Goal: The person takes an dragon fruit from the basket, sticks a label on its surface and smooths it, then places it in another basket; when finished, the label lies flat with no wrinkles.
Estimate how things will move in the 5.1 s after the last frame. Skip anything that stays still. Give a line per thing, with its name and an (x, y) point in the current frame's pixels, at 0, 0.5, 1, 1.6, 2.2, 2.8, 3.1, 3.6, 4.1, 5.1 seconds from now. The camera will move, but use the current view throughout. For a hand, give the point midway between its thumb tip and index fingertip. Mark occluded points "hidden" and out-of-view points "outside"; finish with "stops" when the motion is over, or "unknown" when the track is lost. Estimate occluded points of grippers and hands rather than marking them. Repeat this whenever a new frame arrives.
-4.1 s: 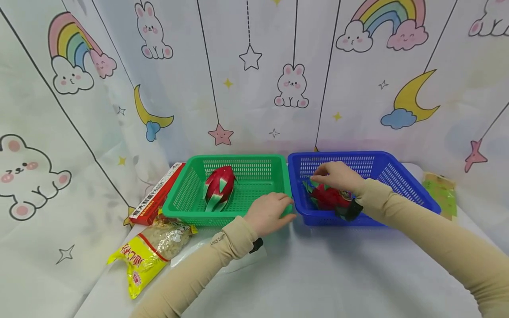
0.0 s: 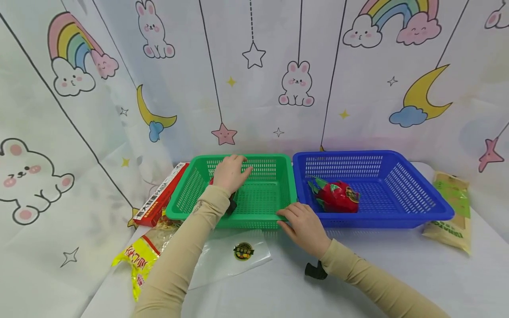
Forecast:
red dragon fruit: (223, 185) (226, 183) (229, 182) (229, 182) (232, 181) (236, 176) (239, 173) (241, 171) (247, 175) (247, 217)
left hand: (251, 164) (244, 168) (234, 170) (230, 177) (234, 179) (240, 173) (243, 171) (244, 169) (248, 173) (255, 212)

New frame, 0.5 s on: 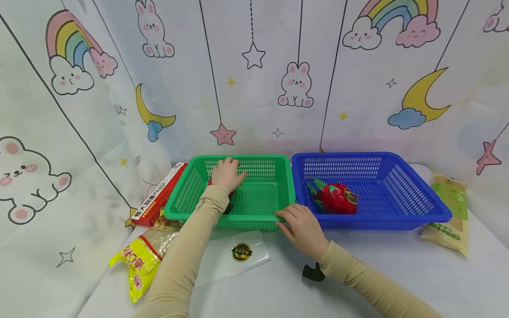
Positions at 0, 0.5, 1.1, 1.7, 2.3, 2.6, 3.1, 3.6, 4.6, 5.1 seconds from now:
red dragon fruit: (225, 184) (227, 182) (228, 182) (230, 182) (235, 177) (238, 174) (240, 172) (246, 176) (246, 218) (257, 248)
left hand: (243, 168) (233, 171) (229, 177) (232, 179) (239, 173) (241, 171) (242, 169) (247, 173) (254, 213) (263, 242)

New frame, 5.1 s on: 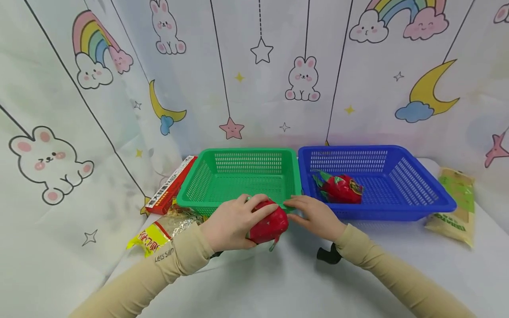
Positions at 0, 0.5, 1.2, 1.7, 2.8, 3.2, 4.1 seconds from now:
red dragon fruit: (265, 223) (285, 249) (309, 263) (318, 267) (315, 259) (314, 256) (316, 248)
left hand: (270, 227) (289, 256) (318, 277) (328, 278) (316, 269) (298, 259) (236, 230)
right hand: (287, 212) (299, 232) (320, 260) (327, 266) (319, 259) (320, 258) (325, 248)

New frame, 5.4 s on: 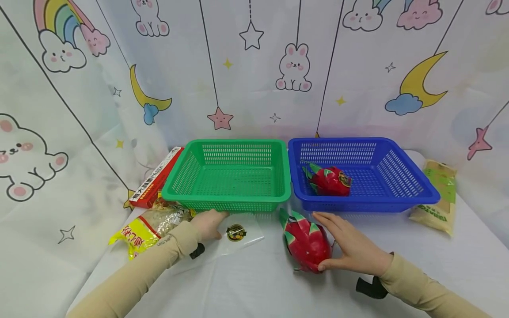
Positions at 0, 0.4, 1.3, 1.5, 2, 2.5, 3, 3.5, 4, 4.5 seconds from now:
clear plastic backing sheet: (220, 239) (222, 241) (237, 250) (240, 250) (243, 249) (245, 245) (246, 240) (245, 239) (244, 235) (243, 230)
round black and gold label: (236, 232) (237, 234) (262, 235) (267, 233) (272, 227) (273, 222) (275, 217) (274, 216) (270, 214) (267, 214)
left hand: (226, 228) (226, 229) (250, 233) (255, 231) (262, 226) (266, 220) (267, 213) (266, 212) (264, 207) (258, 204)
right hand: (316, 241) (314, 236) (285, 228) (282, 228) (277, 223) (273, 217) stops

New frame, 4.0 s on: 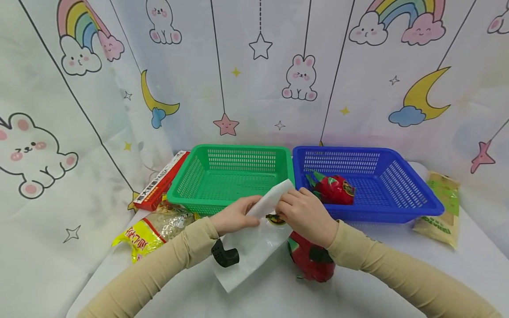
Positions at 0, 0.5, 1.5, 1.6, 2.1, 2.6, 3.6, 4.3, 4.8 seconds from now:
red dragon fruit: (311, 256) (311, 256) (311, 256) (311, 256) (311, 256) (311, 256) (311, 256) (316, 253) (321, 252)
clear plastic backing sheet: (251, 238) (250, 233) (246, 233) (245, 236) (237, 248) (230, 254) (231, 253) (218, 241) (218, 241)
round black and gold label: (276, 218) (273, 218) (277, 222) (278, 222) (281, 220) (284, 217) (287, 214) (311, 219) (314, 233)
left hand: (269, 212) (263, 209) (252, 214) (250, 217) (245, 233) (237, 237) (237, 235) (310, 250) (311, 250)
right hand: (278, 216) (279, 218) (286, 221) (288, 220) (291, 219) (293, 218) (297, 215) (321, 218) (322, 229)

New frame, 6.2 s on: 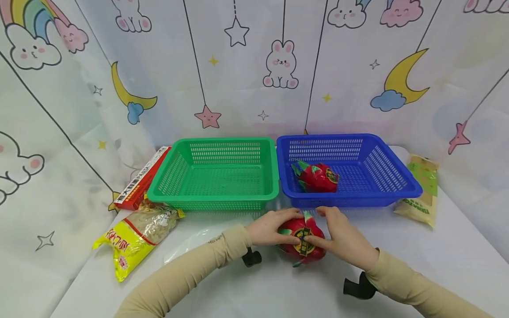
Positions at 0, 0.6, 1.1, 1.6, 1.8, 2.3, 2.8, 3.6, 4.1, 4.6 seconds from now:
round black and gold label: (304, 241) (299, 250) (301, 246) (299, 248) (296, 250) (294, 250) (294, 248) (291, 252) (294, 254) (300, 254)
left hand: (304, 229) (304, 236) (306, 243) (302, 238) (302, 233) (299, 242) (300, 247) (295, 241) (298, 241) (295, 237)
right hand: (312, 226) (304, 227) (300, 224) (302, 225) (299, 227) (299, 228) (295, 230) (306, 229) (300, 231) (305, 231)

